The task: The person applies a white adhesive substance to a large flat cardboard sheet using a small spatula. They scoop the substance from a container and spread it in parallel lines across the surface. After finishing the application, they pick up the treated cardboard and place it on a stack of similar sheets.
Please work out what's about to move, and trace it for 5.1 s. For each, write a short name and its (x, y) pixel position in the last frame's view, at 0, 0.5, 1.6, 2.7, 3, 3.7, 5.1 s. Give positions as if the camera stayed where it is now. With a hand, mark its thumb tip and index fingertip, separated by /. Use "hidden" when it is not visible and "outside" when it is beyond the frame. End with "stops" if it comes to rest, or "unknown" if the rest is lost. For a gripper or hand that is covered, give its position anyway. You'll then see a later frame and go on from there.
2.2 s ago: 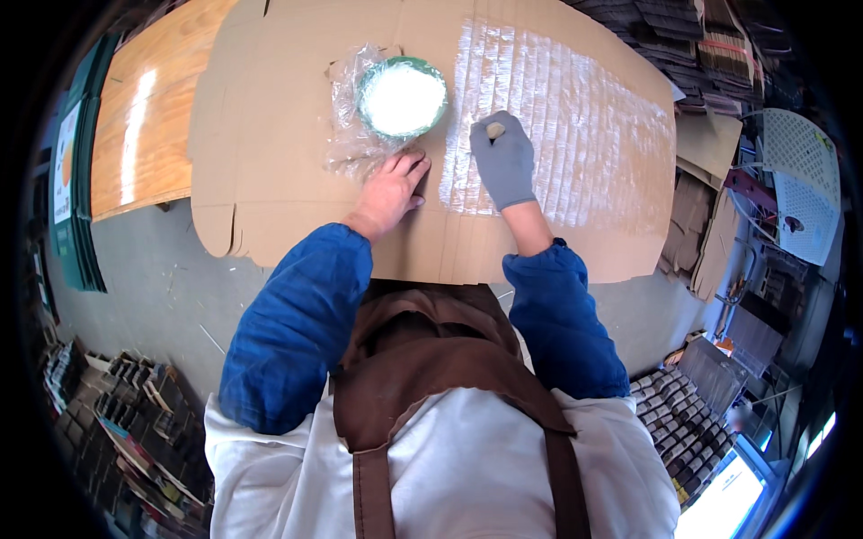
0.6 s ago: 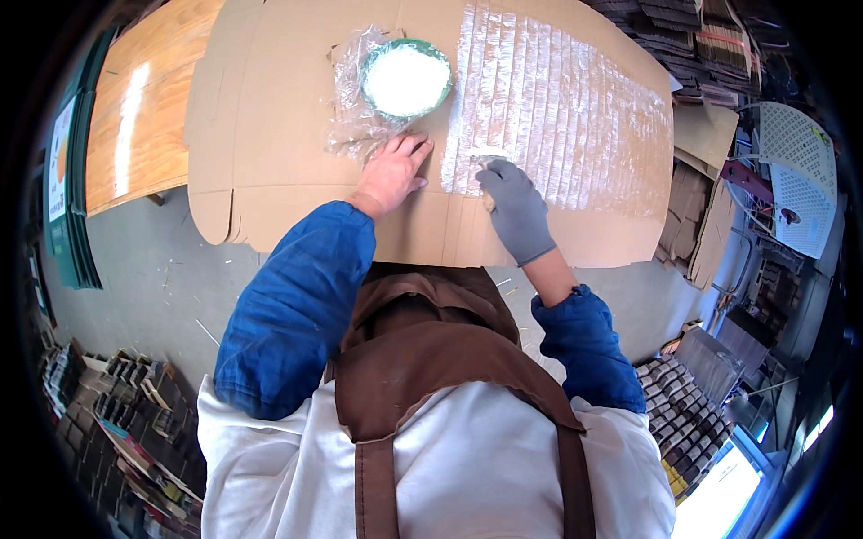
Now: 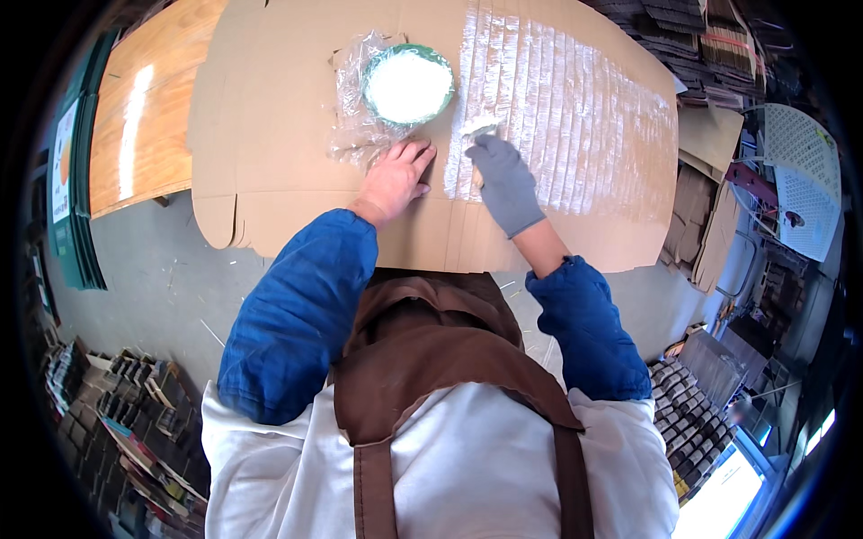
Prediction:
small wooden-handled glue brush: (480, 135) (500, 88) (521, 9) (589, 42) (590, 38) (571, 55) (514, 11)
left hand: (423, 188)/(431, 150) (422, 190)/(431, 149) (416, 197)/(426, 156) (402, 200)/(415, 155) (402, 202)/(414, 158) (407, 203)/(420, 158) (409, 204)/(420, 160)
right hand: (481, 163)/(468, 152) (496, 114)/(483, 101) (512, 4)/(517, 6) (596, 41)/(594, 38) (590, 36)/(589, 36) (572, 77)/(571, 63) (528, 9)/(523, 8)

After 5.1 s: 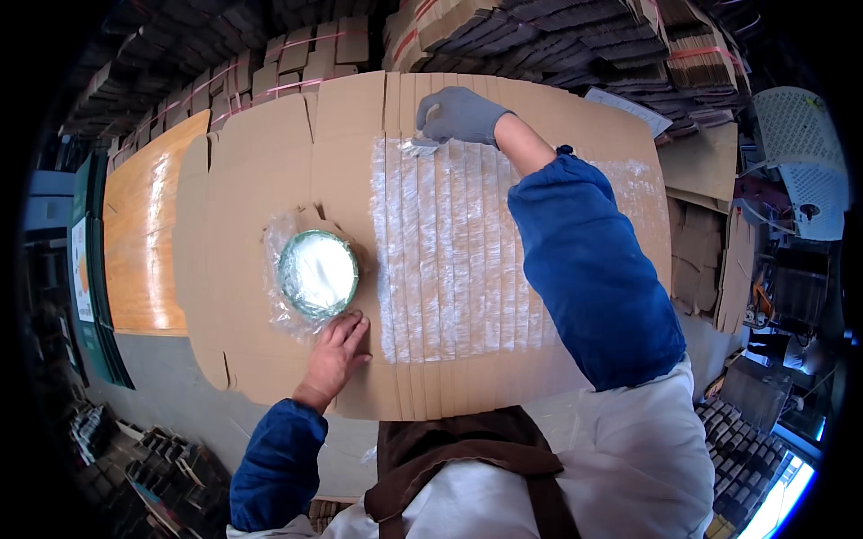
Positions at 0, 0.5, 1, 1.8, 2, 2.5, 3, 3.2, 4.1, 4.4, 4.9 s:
small wooden-handled glue brush: (423, 136) (449, 131) (439, 131) (545, 134) (576, 149) (583, 169) (559, 186) (561, 200) (586, 266) (575, 293) (590, 328)
left hand: (364, 361)/(365, 322) (366, 360)/(366, 320) (363, 360)/(364, 321) (362, 358)/(363, 320) (361, 357)/(363, 318) (353, 355)/(356, 316) (355, 353)/(359, 314) (352, 354)/(355, 314) (352, 346)/(357, 306) stops
right hand: (437, 128)/(434, 126) (460, 125)/(459, 122) (445, 126)/(442, 124) (543, 132)/(543, 130) (577, 148)/(574, 144) (582, 179)/(581, 173) (564, 177)/(567, 175) (574, 189)/(577, 188) (583, 270)/(587, 267) (582, 294)/(584, 291) (581, 332)/(585, 328)

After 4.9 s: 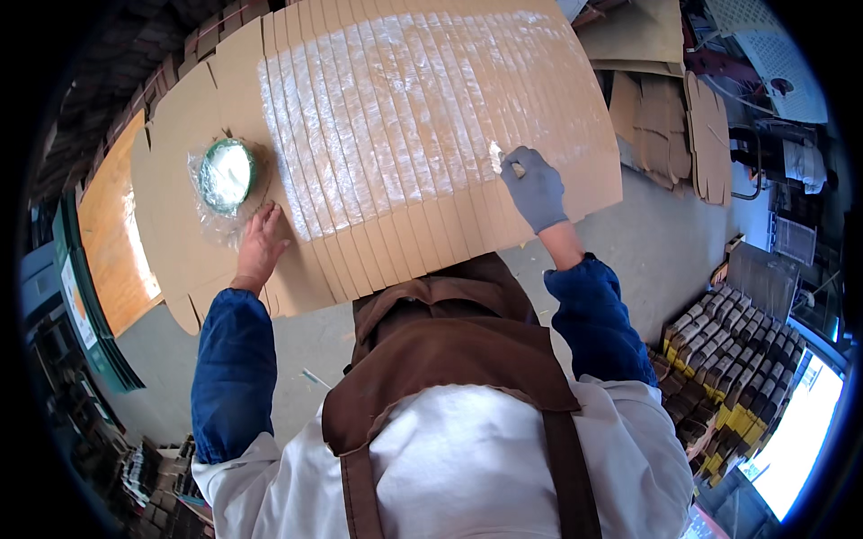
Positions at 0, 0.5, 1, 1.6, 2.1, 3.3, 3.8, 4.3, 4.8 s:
small wooden-handled glue brush: (506, 163) (509, 156) (426, 95) (412, 61) (401, 50) (527, 130) (564, 141) (565, 150) (521, 125)
left hand: (283, 245)/(277, 207) (285, 244)/(280, 206) (287, 243)/(280, 205) (289, 244)/(282, 207) (288, 247)/(280, 210) (268, 239)/(269, 211) (270, 239)/(269, 211) (274, 233)/(272, 210) (243, 227)/(255, 221)
right hand: (497, 169)/(501, 165) (504, 161)/(509, 159) (429, 103)/(439, 101) (420, 62)/(429, 61) (409, 52)/(416, 49) (511, 136)/(514, 134) (548, 149)/(549, 146) (560, 167)/(557, 159) (543, 134)/(543, 128)

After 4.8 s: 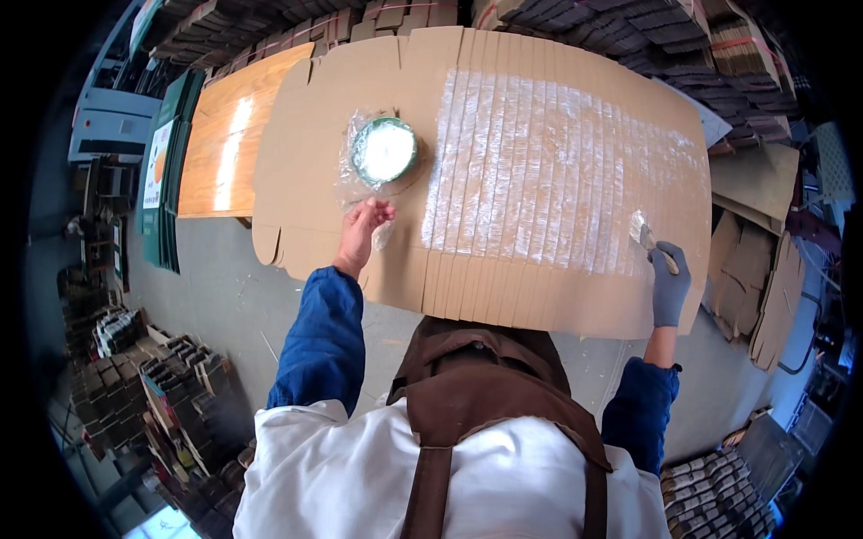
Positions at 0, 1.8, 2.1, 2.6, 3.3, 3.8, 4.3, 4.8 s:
small wooden-handled glue brush: (649, 240) (662, 463) (679, 447) (678, 356) (635, 282) stops
green glue bowl with plastic wrap: (384, 150) (638, 359) (655, 396) (663, 301) (632, 223) (629, 230) stops
left hand: (373, 202)/(385, 203) (611, 360)/(617, 344) (642, 390)/(644, 381) (650, 303)/(651, 295) (618, 222)/(615, 219) (608, 223)/(604, 227) (701, 360)/(699, 357) unknown
right hand: (658, 253)/(660, 247) (662, 471)/(658, 462) (669, 462)/(668, 455) (677, 367)/(672, 362) (636, 288)/(631, 285) (638, 322)/(632, 319) (654, 400)/(649, 398) (692, 374)/(688, 368)

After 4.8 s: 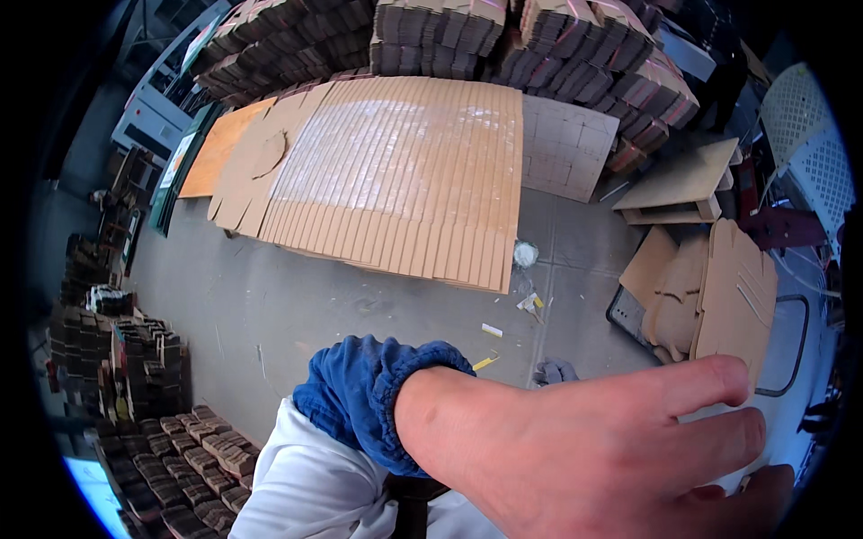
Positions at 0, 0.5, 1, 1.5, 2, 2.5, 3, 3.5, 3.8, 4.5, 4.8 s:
torn cardboard scrap: (268, 154) (268, 154) (268, 154) (292, 163) (312, 149) (278, 159) (265, 85) outside outside outside outside
left hand: (714, 465)/(745, 469) (89, 377)/(70, 377) (131, 288)/(122, 279) (226, 335)/(227, 335) (238, 277)/(242, 274) (252, 221)/(252, 206) (250, 227)/(251, 217) (242, 257)/(243, 251) (244, 245)/(246, 240) (232, 250)/(234, 246) (239, 231)/(240, 223)
right hand: (545, 365)/(542, 360) (337, 319)/(344, 315) (273, 173)/(281, 176) (312, 156)/(328, 155) (334, 145)/(341, 144) (296, 153)/(309, 152) (285, 84)/(290, 84) outside outside/(438, 2) outside outside/(467, 7)

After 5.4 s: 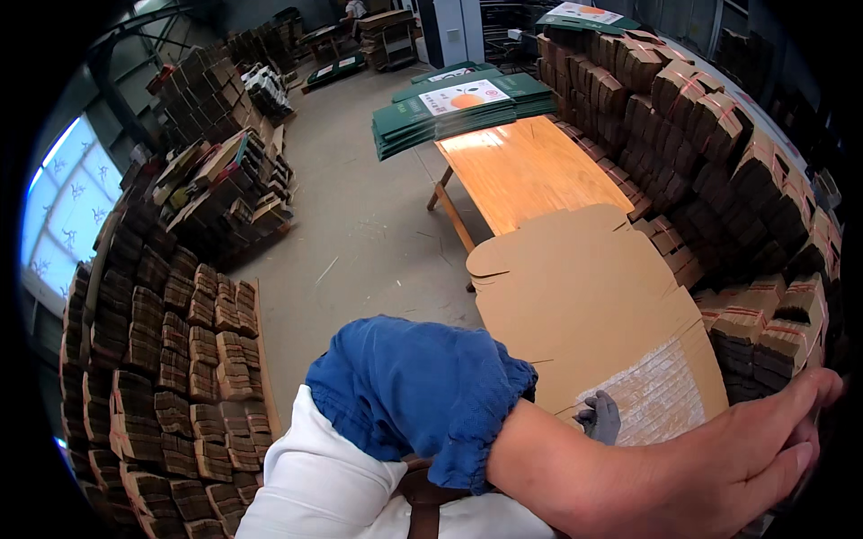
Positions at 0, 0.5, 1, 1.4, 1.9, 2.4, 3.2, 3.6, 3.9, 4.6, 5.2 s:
stack of flat cardboard box blanks: hidden (88, 281) (88, 281) (88, 281) (88, 281) (83, 286) (97, 294) (97, 287) (81, 245) (87, 235) (187, 186)
left hand: (790, 462)/(816, 397) (81, 374)/(64, 325) (124, 288)/(115, 277) (88, 358)/(79, 367) (85, 375)/(92, 384) (77, 370)/(88, 386) (76, 371)/(82, 374) (68, 355)/(71, 356) (73, 341)/(77, 342) (88, 347)/(91, 348) (119, 271)/(130, 267)
right hand: (602, 391)/(598, 382) (333, 294)/(335, 290) (252, 238)/(257, 243) (152, 255)/(154, 246) (116, 243)/(100, 238) (112, 251)/(96, 244) (105, 238)/(104, 246) (115, 230)/(111, 237) unknown

